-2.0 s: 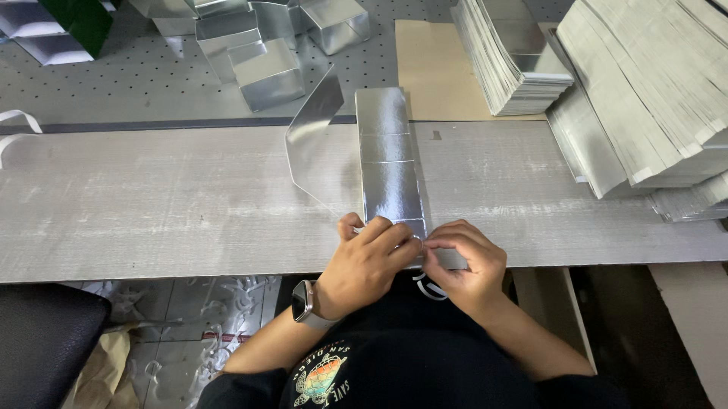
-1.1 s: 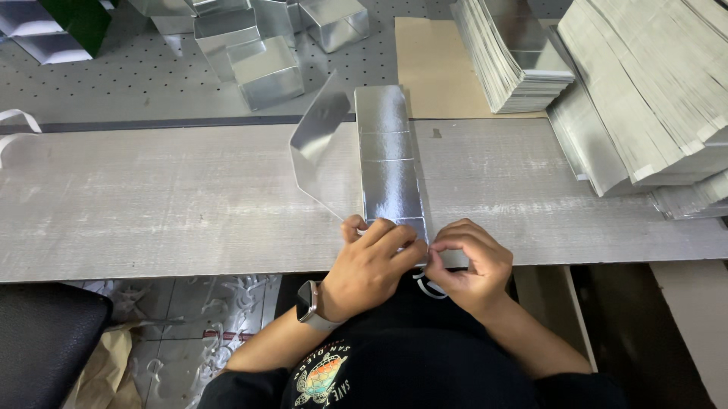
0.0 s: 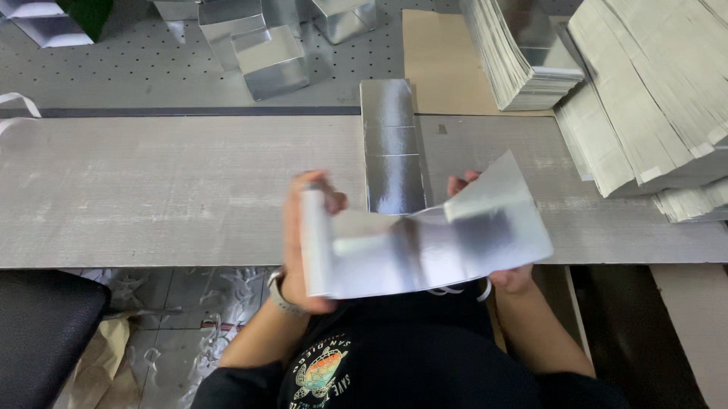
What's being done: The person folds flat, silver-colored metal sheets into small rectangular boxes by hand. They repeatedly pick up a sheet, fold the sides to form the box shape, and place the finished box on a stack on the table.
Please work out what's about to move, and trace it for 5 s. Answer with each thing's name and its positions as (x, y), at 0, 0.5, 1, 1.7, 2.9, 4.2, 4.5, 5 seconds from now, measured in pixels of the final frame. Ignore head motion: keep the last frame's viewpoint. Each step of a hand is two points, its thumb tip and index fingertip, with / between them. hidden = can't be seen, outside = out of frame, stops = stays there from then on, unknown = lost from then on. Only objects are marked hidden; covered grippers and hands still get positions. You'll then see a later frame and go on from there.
silver foil box sheet: (419, 244) (412, 243) (413, 242) (416, 244) (412, 235) (417, 265) (419, 269) (423, 274)
left hand: (327, 319)/(323, 174) (399, 311)/(391, 180) (400, 312)/(398, 183) (400, 309)/(406, 186) (405, 296)/(391, 185) (392, 235)/(398, 225) (385, 230)/(394, 231) (393, 237)/(396, 238)
right hand: (490, 294)/(496, 190) (433, 307)/(440, 227) (422, 298)/(431, 229) (421, 297)/(426, 232) (408, 287)/(417, 241) (456, 231)/(461, 229) (441, 228)/(441, 228) (441, 230)/(436, 226)

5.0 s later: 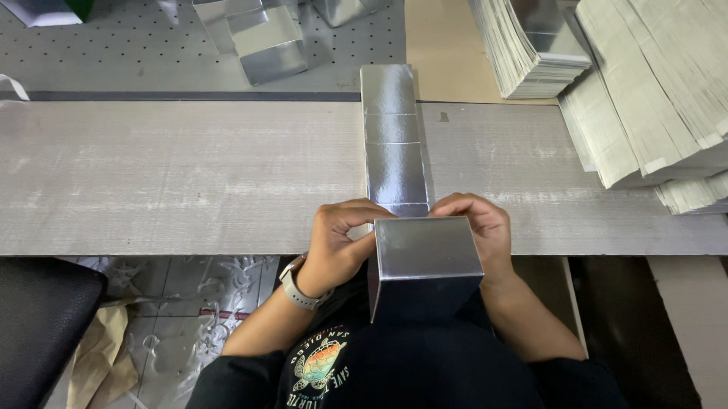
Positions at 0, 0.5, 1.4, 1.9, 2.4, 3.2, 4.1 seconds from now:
silver foil box sheet: (424, 264) (420, 269) (402, 257) (416, 189) (413, 189) (415, 197) (385, 71)
left hand: (394, 226)/(397, 227) (398, 227)/(402, 233) (378, 215)/(382, 223) (378, 215)/(376, 202) (367, 204)/(354, 167) (431, 321)/(429, 310) (422, 288)/(420, 252)
right hand: (443, 219)/(437, 215) (439, 230)/(438, 224) (443, 240)/(445, 222) (473, 192)/(462, 182) (446, 224)/(456, 198) (446, 163)/(452, 177) (437, 68)/(427, 96)

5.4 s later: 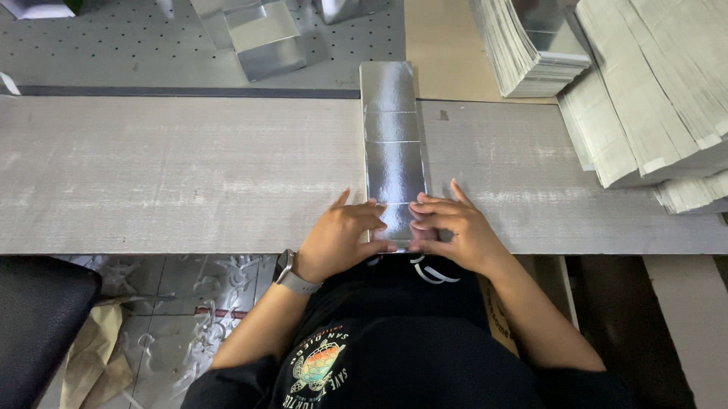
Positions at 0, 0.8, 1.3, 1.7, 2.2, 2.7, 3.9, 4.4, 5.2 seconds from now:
silver foil box sheet: (392, 153) (394, 153) (398, 156) (400, 159) (397, 165) (399, 168) (404, 176) (407, 183) (399, 177)
left hand: (392, 250)/(384, 231) (396, 228)/(393, 226) (383, 225)/(380, 225) (385, 244)/(383, 203) (384, 247)/(372, 244) (390, 239)/(373, 238) (378, 229)/(363, 241) (373, 241)/(367, 208) (385, 225)/(366, 227)
right hand: (410, 250)/(416, 230) (415, 237)/(415, 201) (419, 247)/(422, 201) (426, 238)/(426, 203) (420, 249)/(429, 241) (415, 271)/(429, 189) (412, 233)/(415, 230) (409, 259)/(417, 226) (413, 226)/(425, 218)

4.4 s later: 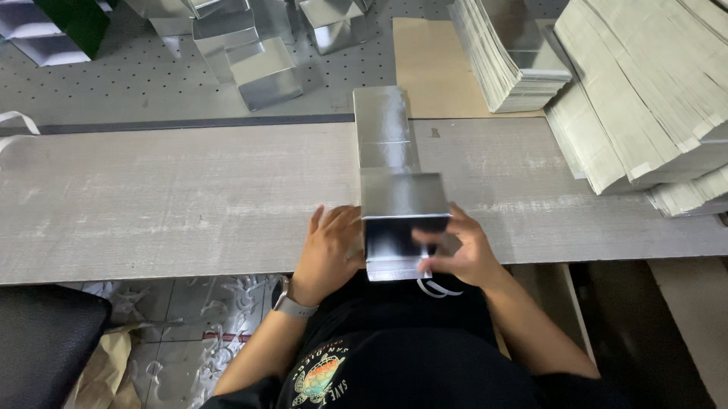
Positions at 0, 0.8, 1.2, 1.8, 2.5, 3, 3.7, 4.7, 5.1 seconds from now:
silver foil box sheet: (400, 199) (393, 193) (373, 190) (307, 156) (325, 158) (327, 157) (327, 202) (399, 257) (408, 249)
left hand: (371, 257)/(364, 225) (381, 240)/(364, 243) (320, 209)/(344, 187) (407, 242)/(415, 245) (410, 258)/(406, 261) (411, 257)/(411, 258) (228, 266)/(240, 256) (347, 332)/(361, 203) (386, 320)/(372, 191)
right hand: (406, 272)/(412, 240) (410, 240)/(421, 233) (422, 236)/(422, 236) (422, 244)/(425, 244) (422, 248)/(422, 247) (422, 245)/(426, 250) (482, 240)/(469, 252) (446, 306)/(446, 245) (434, 309)/(423, 252)

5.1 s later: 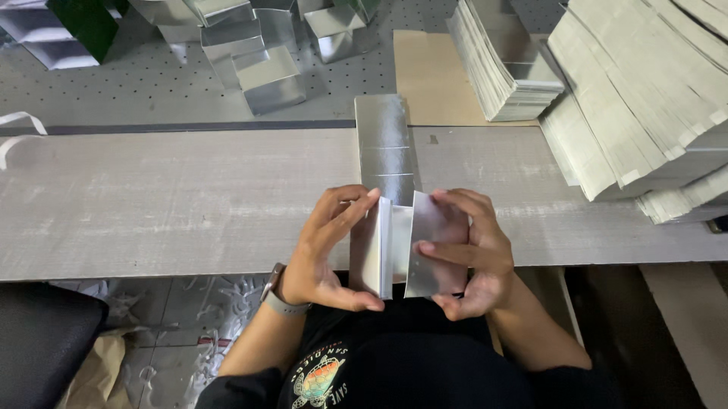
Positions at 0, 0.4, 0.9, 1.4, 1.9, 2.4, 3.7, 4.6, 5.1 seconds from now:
silver foil box sheet: (407, 247) (404, 243) (405, 244) (404, 246) (404, 248) (405, 250) (415, 273) (400, 281) (390, 284)
left hand: (385, 315)/(374, 190) (388, 307)/(380, 187) (392, 306)/(386, 191) (395, 305)/(389, 194) (396, 305)/(388, 196) (399, 307)/(391, 200) (383, 246)/(391, 223) (382, 244)/(379, 240) (377, 243)/(379, 239)
right hand: (432, 306)/(421, 250) (420, 300)/(410, 247) (415, 299)/(406, 249) (416, 299)/(403, 251) (417, 300)/(403, 251) (416, 297)/(400, 253) (447, 236)/(449, 233) (438, 244)/(414, 208) (415, 290)/(403, 230)

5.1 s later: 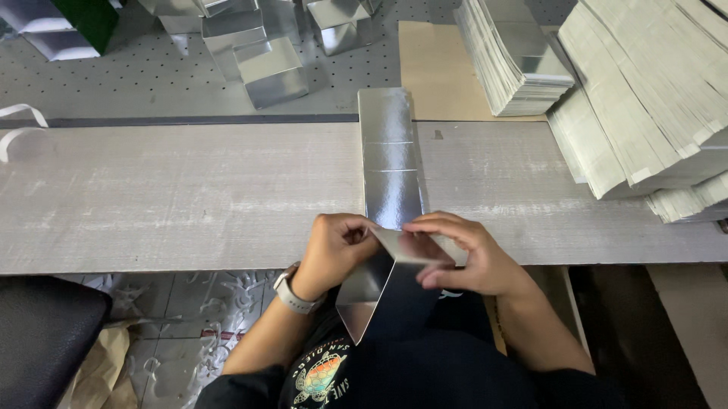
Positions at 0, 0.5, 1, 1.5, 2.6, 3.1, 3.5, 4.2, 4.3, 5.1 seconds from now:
silver foil box sheet: (392, 282) (409, 212) (398, 208) (418, 275) hidden hidden hidden hidden hidden hidden
silver foil box sheet: (391, 178) (391, 178) (391, 178) (391, 178) (391, 178) (388, 178) (383, 177) (384, 177) (381, 175) (270, 177)
left hand: (380, 240)/(382, 236) (375, 235)/(369, 215) (387, 238)/(346, 184) (349, 308)/(357, 290) (396, 285)/(385, 241) (390, 270)/(384, 243) (394, 280)/(386, 245) (389, 262)/(383, 246) (392, 260)/(384, 246) (312, 300)/(292, 268)
right hand: (419, 288)/(407, 227) (457, 210)/(452, 186) (426, 246)/(444, 214) (446, 244)/(466, 232) (402, 288)/(407, 241) (402, 283)/(408, 251) (402, 280)/(410, 254) (400, 260)/(401, 234) (401, 267)/(400, 235) (348, 247)/(327, 230)

